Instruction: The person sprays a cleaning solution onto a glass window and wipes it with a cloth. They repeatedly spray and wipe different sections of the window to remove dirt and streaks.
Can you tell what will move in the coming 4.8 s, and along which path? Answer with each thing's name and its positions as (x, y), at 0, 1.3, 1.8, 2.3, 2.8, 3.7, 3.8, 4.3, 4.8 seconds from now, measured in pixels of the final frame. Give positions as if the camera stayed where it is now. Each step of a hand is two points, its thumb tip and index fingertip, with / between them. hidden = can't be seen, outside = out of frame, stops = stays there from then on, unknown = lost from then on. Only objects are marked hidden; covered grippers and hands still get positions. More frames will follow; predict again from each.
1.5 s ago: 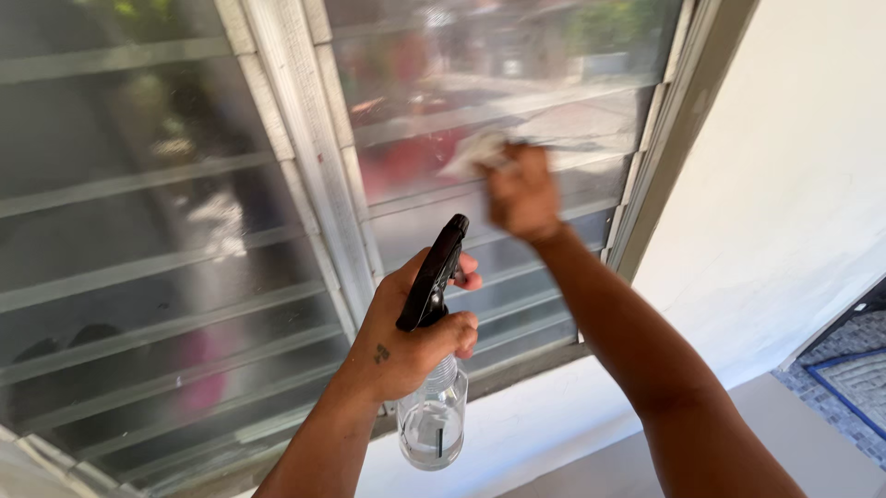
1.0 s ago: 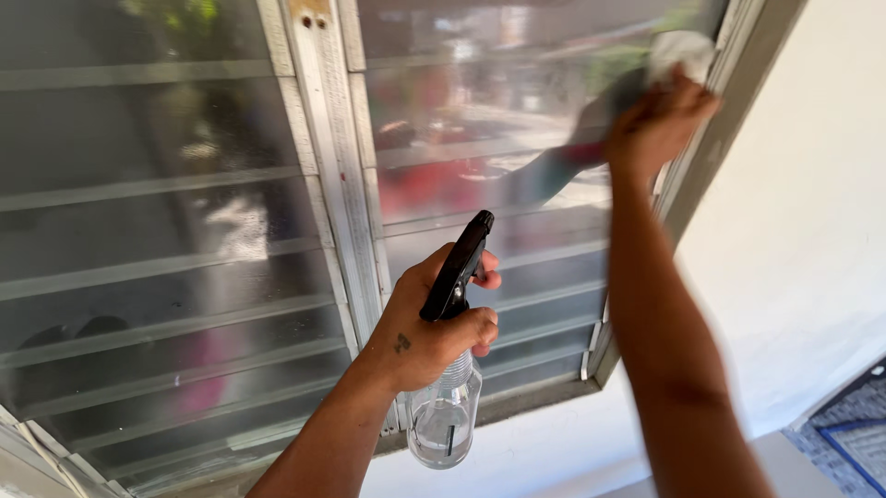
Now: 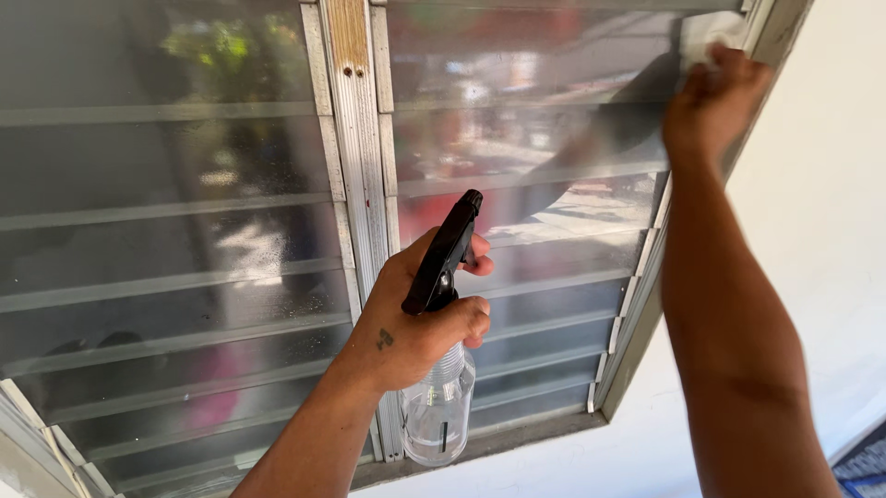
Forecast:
clear spray bottle with black trigger: (440, 349) (439, 391) (448, 417) (453, 436) (439, 449) (422, 456) (420, 451) outside outside
white wiping cloth: (710, 39) (619, 159) (480, 251) (624, 242) (419, 310) (538, 289) (488, 299) (521, 343) (524, 335)
left hand: (481, 311)/(486, 252) (477, 352)/(480, 302) (490, 378)/(490, 330) (497, 399)/(495, 355) (475, 405)/(476, 366) (465, 419)/(462, 382) (459, 414)/(459, 378) (470, 461)/(474, 425) (468, 458)/(471, 426)
right hand: (710, 76)/(714, 52) (602, 184)/(609, 162) (476, 281)/(475, 259) (615, 261)/(624, 251) (416, 335)/(417, 320) (523, 309)/(539, 293) (473, 315)/(485, 302) (529, 351)/(524, 346) (512, 351)/(517, 338)

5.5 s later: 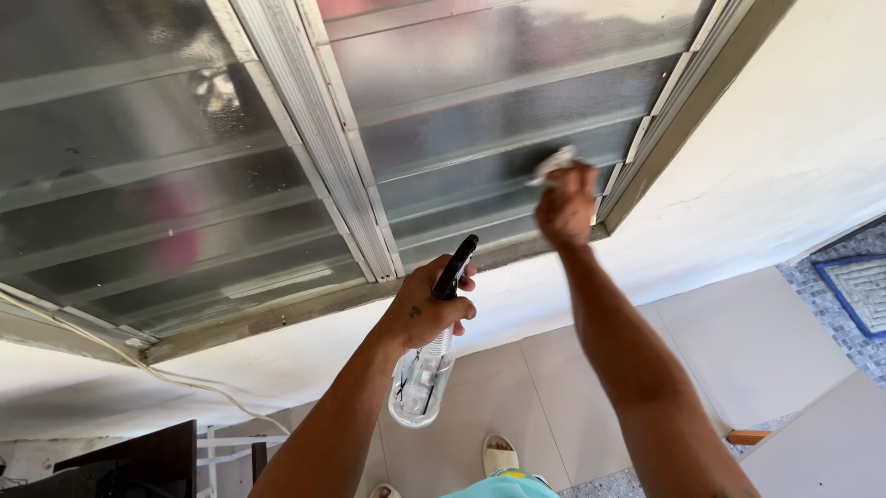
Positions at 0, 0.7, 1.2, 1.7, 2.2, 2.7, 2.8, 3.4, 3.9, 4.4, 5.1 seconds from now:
clear spray bottle with black trigger: (429, 343) (409, 343) (418, 345) (423, 338) (410, 342) (415, 360) (406, 362) (282, 407) (163, 459) (157, 450) (156, 443)
white wiping cloth: (555, 165) (427, 223) (526, 191) (514, 195) (522, 200) (566, 210) (538, 214) (378, 257) (225, 292) (283, 272) (196, 281)
left hand: (471, 312)/(473, 276) (447, 307)/(447, 278) (453, 312)/(454, 277) (464, 303)/(464, 268) (453, 311)/(446, 279) (450, 324)/(442, 298) (440, 325)/(434, 300) (317, 363)/(314, 334) (183, 407)/(190, 371) (181, 403)/(189, 367) (179, 391)/(188, 353)
right hand: (560, 183)/(556, 169) (415, 240)/(422, 228) (532, 198)/(527, 191) (493, 199)/(507, 194) (523, 210)/(521, 199) (555, 218)/(562, 213) (522, 229)/(528, 223) (376, 262)/(380, 256) (219, 298)/(222, 292) (290, 286)/(290, 271) (204, 287)/(199, 276)

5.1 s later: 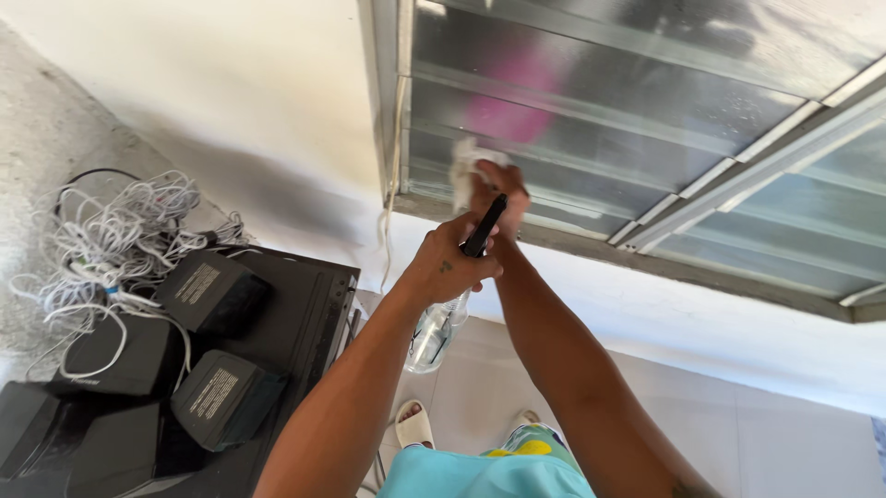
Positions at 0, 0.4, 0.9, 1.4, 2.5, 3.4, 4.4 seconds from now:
clear spray bottle with black trigger: (446, 297) (472, 304) (537, 289) (443, 266) (479, 251) (554, 236) (573, 220)
white wiping cloth: (473, 166) (464, 165) (671, 166) (460, 116) (511, 58) (801, 54) (795, 67)
left hand: (496, 268)/(493, 235) (517, 270)/(508, 235) (587, 257)/(580, 221) (490, 242)/(489, 190) (540, 218)/(538, 174) (630, 205)/(629, 152) (657, 188)/(664, 123)
right hand: (474, 175)/(480, 163) (469, 173)/(473, 163) (669, 185)/(675, 180) (447, 146)/(456, 112) (496, 99)/(503, 53) (740, 103)/(825, 72) (768, 111)/(763, 111)

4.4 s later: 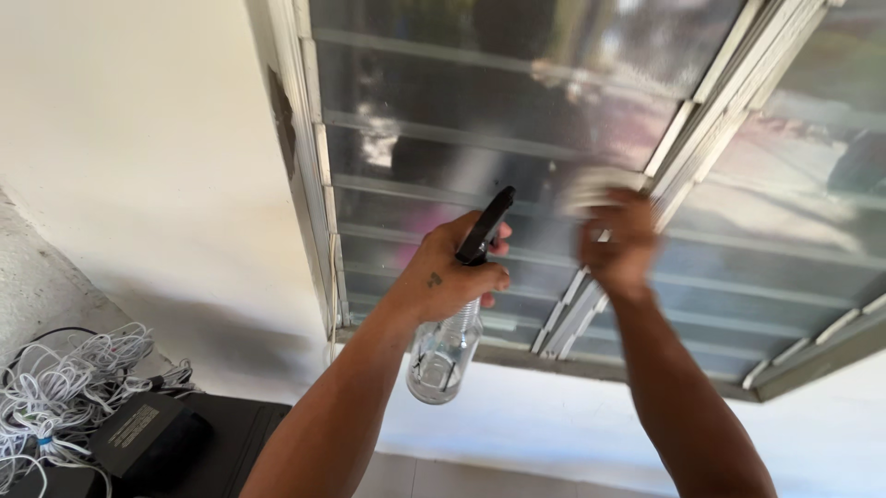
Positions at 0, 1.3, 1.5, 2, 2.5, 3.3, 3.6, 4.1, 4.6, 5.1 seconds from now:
clear spray bottle with black trigger: (453, 310) (445, 277) (434, 273) (400, 252) (466, 264) (358, 249) (319, 244) (261, 235) (237, 252) (242, 277)
white wiping cloth: (604, 190) (707, 84) (657, 34) outside (641, 17) outside outside outside (260, 24) outside
left hand: (501, 279)/(505, 235) (508, 243)/(506, 176) (500, 236)/(500, 171) (467, 209)/(461, 145) (546, 226)/(541, 145) (418, 186)/(410, 119) (365, 178)/(358, 122) (296, 160)/(287, 105) (271, 174)/(259, 118) (284, 204)/(268, 150)
right hand: (600, 219)/(594, 219) (695, 130)/(681, 113) (583, 94)/(618, 43) (305, 97)/(282, 29) (601, 71)/(607, 63) outside outside outside (283, 77)/(249, 39) (271, 29)/outside

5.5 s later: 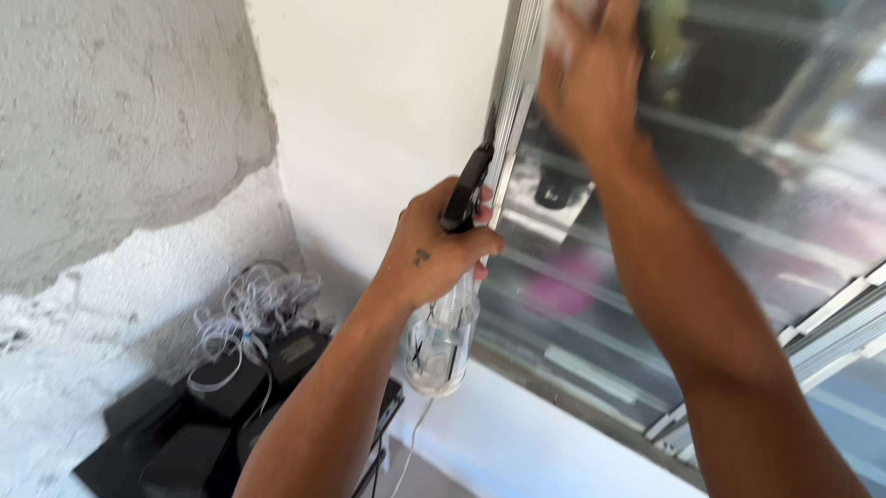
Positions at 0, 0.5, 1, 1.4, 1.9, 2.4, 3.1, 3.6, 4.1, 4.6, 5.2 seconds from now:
clear spray bottle with black trigger: (447, 288) (441, 328) (433, 348) (428, 351) (441, 372) (493, 411) (556, 483) (503, 471) (476, 449) outside outside
white wiping cloth: (565, 25) (491, 222) (483, 224) (489, 275) (491, 354) (553, 387) (621, 428) (601, 427) (518, 369) (627, 439) outside
left hand: (494, 243)/(490, 206) (489, 282)/(483, 253) (479, 307)/(475, 285) (472, 315)/(472, 294) (482, 348)/(482, 326) (533, 398)/(535, 368) (605, 471)/(604, 440) (548, 461)/(538, 438) (523, 453)/(517, 433) outside/(610, 490) outside
right hand: (551, 53)/(561, 23) (469, 243)/(485, 219) (473, 256)/(477, 235) (460, 309)/(470, 286) (491, 377)/(486, 364) (561, 413)/(553, 395) (639, 442)/(638, 432) (608, 438)/(609, 421) (530, 390)/(517, 365) (634, 465)/(626, 442) outside

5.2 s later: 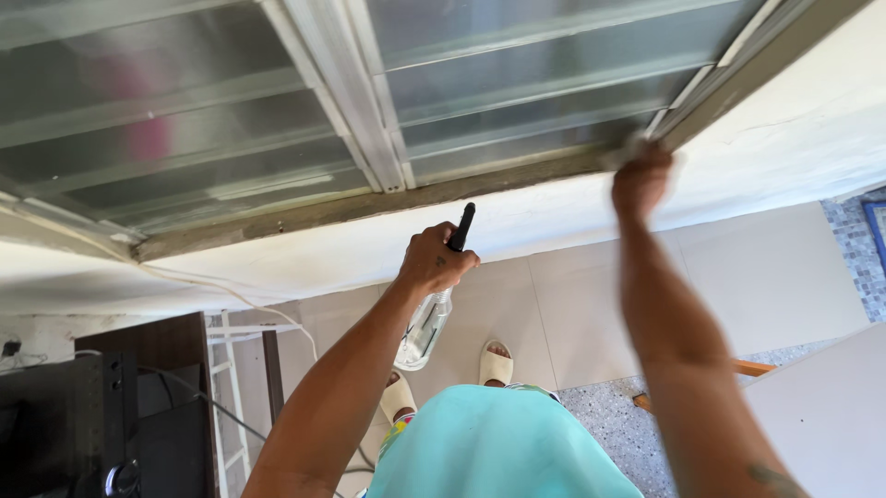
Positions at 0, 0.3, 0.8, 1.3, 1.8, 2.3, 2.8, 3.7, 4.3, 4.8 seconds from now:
clear spray bottle with black trigger: (431, 296) (451, 292) (504, 274) (498, 275) (464, 281) (483, 282) (503, 292) (465, 326) (468, 319) (470, 308)
white wiping cloth: (637, 152) (531, 167) (629, 140) (633, 147) (599, 147) (598, 145) (617, 129) (447, 162) (621, 118) (483, 157)
louvered glass window panel: (547, 62) (547, 62) (547, 62) (547, 62) (580, 9) (582, 16) (607, 25) (579, 55) stops
left hand: (478, 259)/(460, 256) (504, 256)/(483, 251) (570, 252)/(554, 223) (558, 247)/(539, 225) (525, 245)/(507, 220) (541, 246)/(516, 212) (562, 253)/(534, 234) (512, 278)/(493, 260) (517, 278)/(498, 259) (515, 261)/(493, 244)
right hand: (621, 163)/(622, 147) (509, 191)/(506, 172) (633, 138)/(645, 134) (637, 145)/(658, 136) (649, 101)/(613, 103) (644, 96)/(621, 84) (653, 88)/(640, 99) (440, 202)/(432, 175) (596, 140)/(604, 118) (499, 190)/(481, 172)

